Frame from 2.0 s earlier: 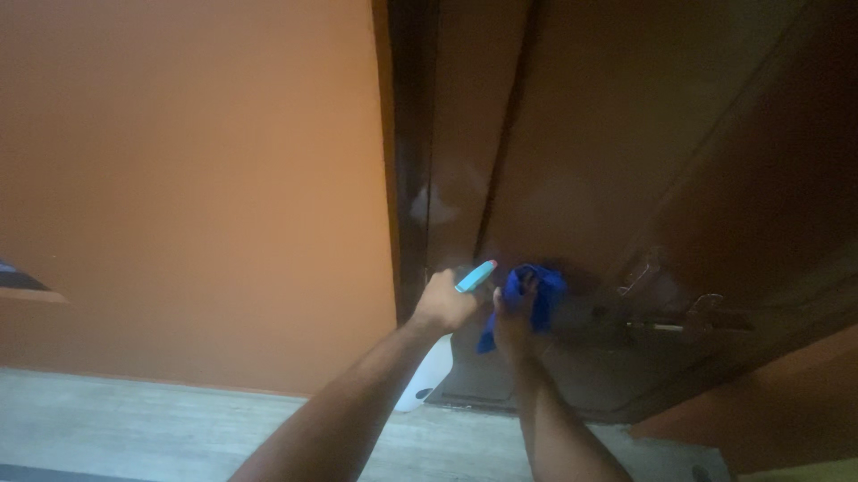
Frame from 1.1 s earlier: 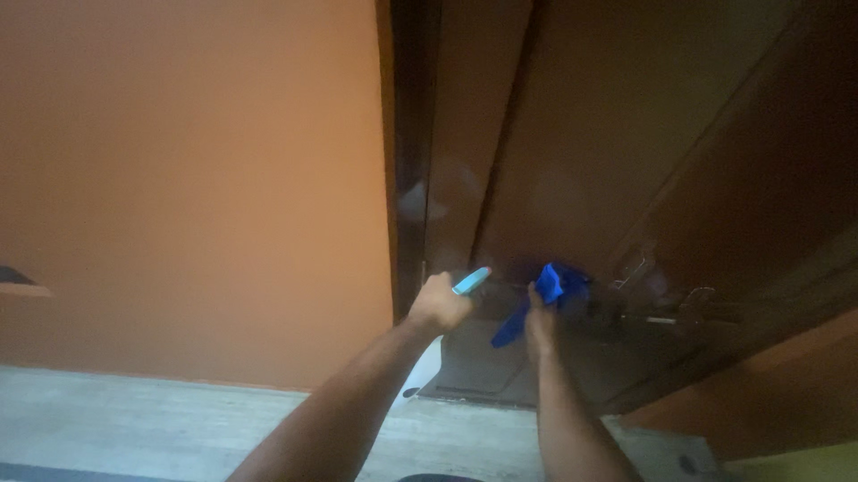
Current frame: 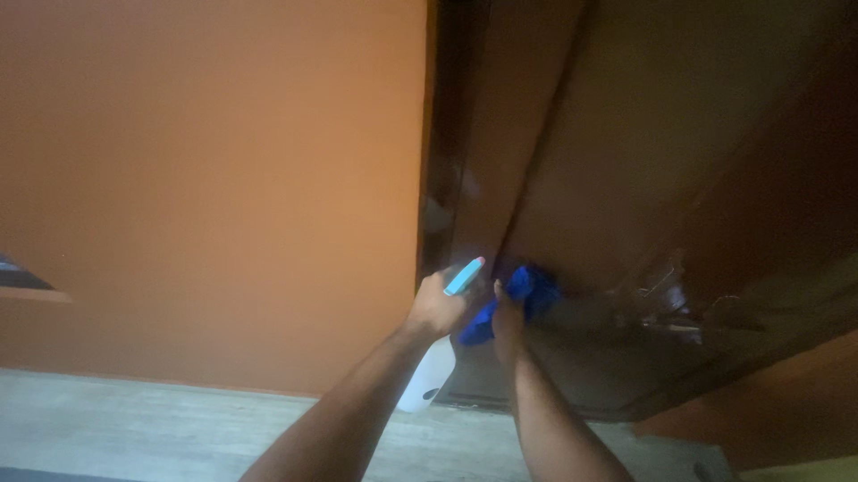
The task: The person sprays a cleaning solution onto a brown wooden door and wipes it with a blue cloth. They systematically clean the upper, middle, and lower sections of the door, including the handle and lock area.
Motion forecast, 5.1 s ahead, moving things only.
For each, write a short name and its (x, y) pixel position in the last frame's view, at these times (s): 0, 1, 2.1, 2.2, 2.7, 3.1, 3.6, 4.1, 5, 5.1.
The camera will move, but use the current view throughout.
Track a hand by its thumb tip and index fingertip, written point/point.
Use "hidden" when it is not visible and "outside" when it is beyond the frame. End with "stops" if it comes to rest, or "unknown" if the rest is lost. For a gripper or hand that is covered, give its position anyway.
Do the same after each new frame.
white spray bottle with turquoise trigger head: (434, 361) (443, 344) (443, 339) (443, 339) (444, 339) (446, 337) (446, 336) (446, 331) (459, 351) (459, 347)
blue cloth: (520, 295) (534, 244) (511, 252) (508, 260) (510, 275) (515, 247) (527, 197) (521, 209) (533, 279) (536, 283)
left hand: (485, 281)/(476, 278) (472, 266)/(471, 263) (466, 264)/(470, 263) (469, 264)/(470, 258) (472, 266)/(472, 258) (466, 268)/(474, 255) (471, 265)/(479, 264) (472, 261)/(478, 255) (485, 280)/(487, 275) (486, 278)/(490, 271)
right hand: (500, 286)/(504, 284) (511, 256)/(523, 234) (469, 265)/(466, 237) (470, 286)/(466, 257) (480, 301)/(475, 273) (477, 267)/(474, 235) (479, 223)/(486, 176) (472, 234)/(491, 194) (558, 268)/(548, 251) (563, 270)/(551, 251)

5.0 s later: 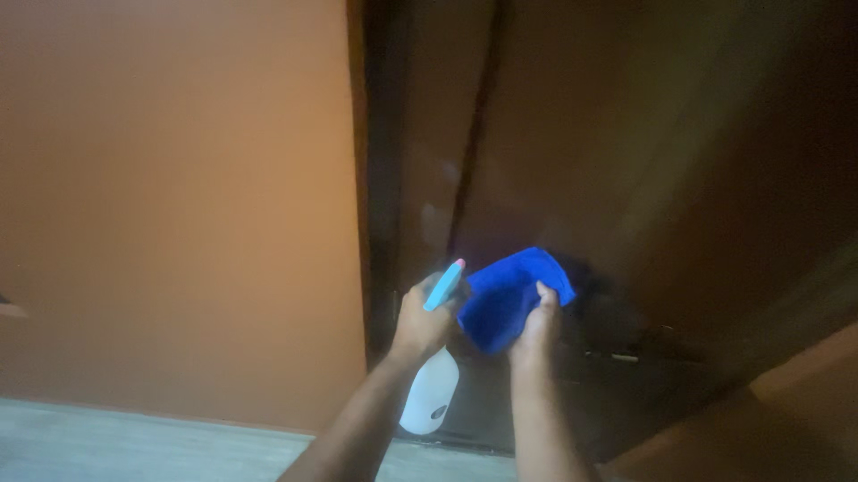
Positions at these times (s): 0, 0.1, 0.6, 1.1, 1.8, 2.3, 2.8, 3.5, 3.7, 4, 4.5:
white spray bottle with turquoise trigger head: (433, 372) (433, 368) (437, 370) (419, 358) (411, 357) (427, 356) (438, 362) (435, 354) (435, 350) (435, 338) (432, 331)
blue cloth: (513, 296) (517, 299) (528, 305) (516, 318) (505, 332) (529, 327) (550, 312) (571, 267) (569, 241) (566, 239) (543, 270)
left hand: (462, 293)/(464, 288) (463, 291)/(467, 284) (475, 287)/(472, 280) (456, 287)/(462, 277) (461, 290)/(462, 286) (478, 290)/(479, 283) (485, 283)/(483, 281) (473, 283)/(482, 269) (474, 274)/(482, 272) (475, 262)/(483, 258) (488, 257)/(488, 262)
right hand: (539, 283)/(528, 266) (544, 284)/(531, 265) (563, 287)/(545, 265) (560, 301)/(541, 277) (539, 308)/(530, 289) (567, 307)/(556, 290) (603, 303)/(577, 277) (555, 271)/(574, 249) (516, 254)/(534, 221) (496, 256)/(519, 216) (484, 286)/(499, 252)

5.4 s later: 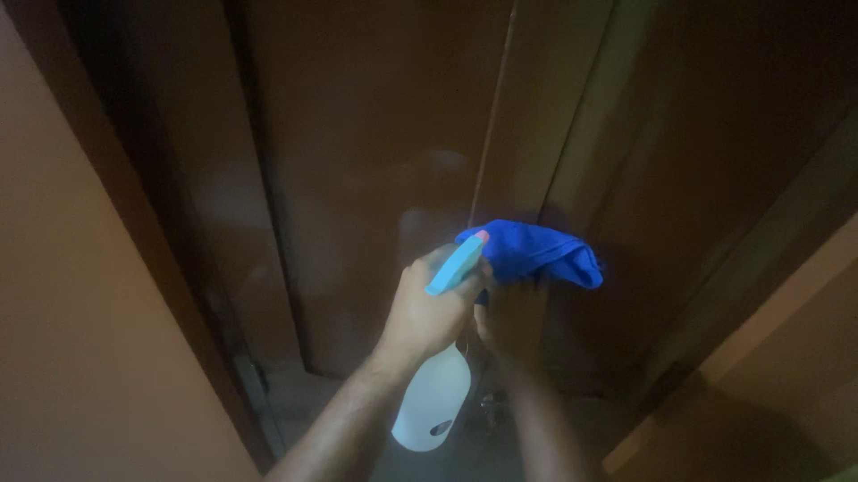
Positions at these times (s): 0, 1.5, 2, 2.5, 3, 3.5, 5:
white spray bottle with turquoise trigger head: (437, 371) (433, 362) (433, 359) (436, 359) (434, 349) (438, 346) (430, 334)
blue cloth: (532, 253) (512, 294) (518, 271) (524, 233) (524, 238) (514, 257) (514, 233)
left hand: (480, 270)/(484, 265) (476, 269)/(479, 272) (472, 276)/(479, 277) (473, 273)/(475, 267) (476, 265)/(479, 260) (474, 262)/(477, 261) (472, 251)/(478, 213)
right hand: (477, 302)/(476, 267) (463, 311)/(469, 290) (473, 288)/(474, 274) (479, 266)/(475, 242) (476, 264)/(480, 244) (471, 281)/(473, 259) (465, 256)/(466, 237)

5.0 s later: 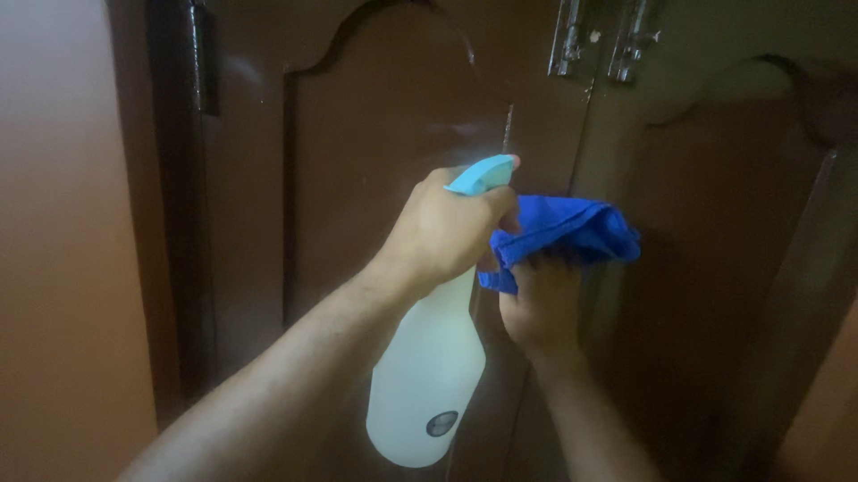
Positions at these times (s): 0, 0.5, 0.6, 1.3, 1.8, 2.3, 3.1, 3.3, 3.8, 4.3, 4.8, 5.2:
white spray bottle with turquoise trigger head: (433, 340) (439, 331) (438, 331) (438, 317) (431, 304) (436, 298) (438, 308) (439, 318) (444, 328) stops
blue cloth: (560, 233) (555, 249) (559, 234) (583, 147) (578, 184) (573, 170) (573, 181) (572, 204) (570, 234) (586, 206) (593, 136) (579, 161)
left hand: (505, 201)/(515, 170) (502, 187)/(510, 209) (499, 186)/(505, 209) (510, 171)/(516, 188) (508, 153)/(518, 142) (504, 145)/(513, 168) (506, 184)/(514, 207) (510, 200)/(523, 212) (519, 194)/(534, 167) (517, 187)/(529, 157) (522, 195)/(526, 212) (517, 196)/(526, 201)
right hand: (493, 265)/(496, 236) (505, 277)/(505, 240) (504, 268)/(504, 233) (514, 186)/(521, 175) (509, 220)/(513, 195) (511, 202)/(521, 199) (502, 218)/(506, 200) (506, 252)/(506, 214) (505, 255)/(509, 225) (521, 238)/(523, 220) (526, 192)/(540, 154) (517, 213)/(528, 181)

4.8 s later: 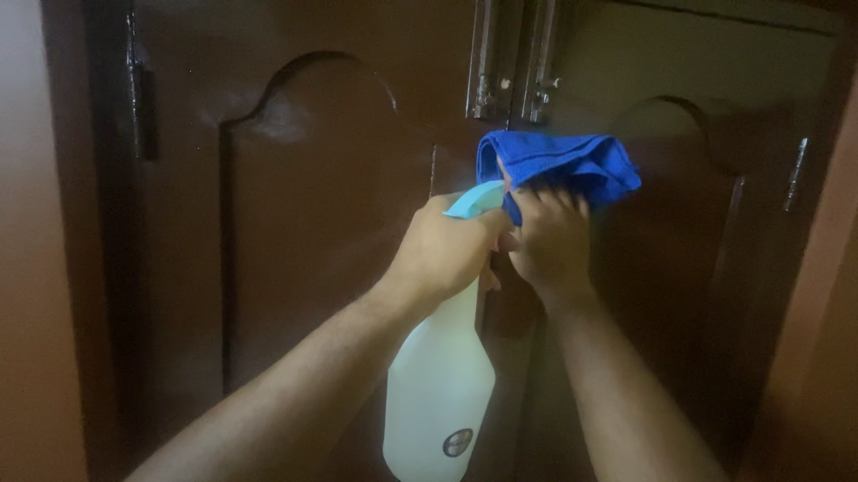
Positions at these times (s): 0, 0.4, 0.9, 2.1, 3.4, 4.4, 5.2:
white spray bottle with turquoise trigger head: (442, 357) (439, 358) (441, 361) (438, 388) (444, 415) (444, 422) (446, 432)
blue cloth: (556, 166) (546, 189) (552, 235) (557, 246) (551, 300) (554, 319) (558, 314)
left hand: (501, 223)/(506, 238) (496, 224)/(504, 228) (497, 237)/(504, 217) (489, 255)/(498, 235) (493, 287)/(504, 283) (493, 302)/(496, 275) (496, 307)/(502, 287)
right hand: (502, 219)/(511, 184) (494, 240)/(502, 209) (490, 268)/(489, 249) (499, 279)/(506, 255) (494, 328)/(497, 305) (503, 348)/(505, 324) (495, 342)/(505, 319)

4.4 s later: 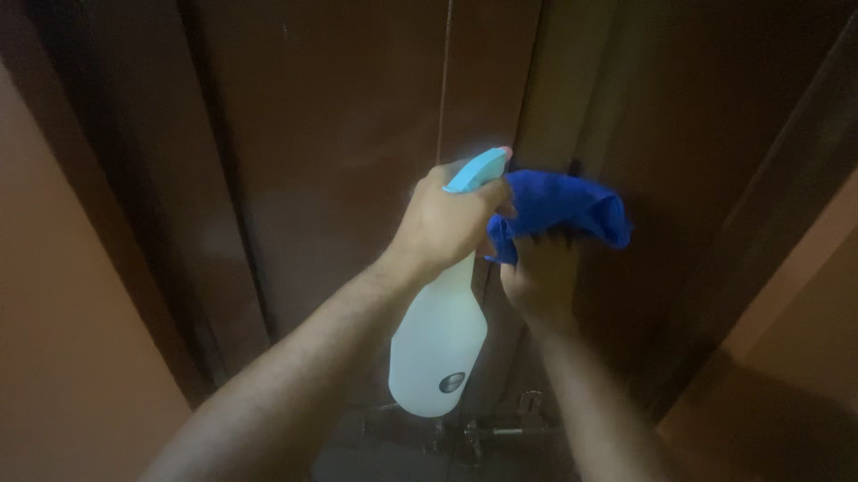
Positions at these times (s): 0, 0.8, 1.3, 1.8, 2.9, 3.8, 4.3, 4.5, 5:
white spray bottle with turquoise trigger head: (441, 311) (443, 320) (442, 337) (431, 350) (428, 360) (427, 375) stops
blue cloth: (559, 208) (565, 203) (551, 256) (540, 294) (560, 214) (549, 271) (549, 274) (547, 278) (557, 258)
left hand: (497, 191)/(502, 159) (501, 197)/(508, 173) (500, 209)/(510, 211) (498, 228)/(506, 248) (493, 239)/(499, 248) (487, 256)/(498, 251) stops
right hand: (503, 237)/(507, 212) (495, 231)/(507, 207) (488, 272)/(496, 248) (485, 304)/(492, 282) (513, 258)/(508, 226) (494, 298)/(498, 268) (498, 306)/(502, 277) (499, 311)/(502, 281) (507, 292)/(511, 266)

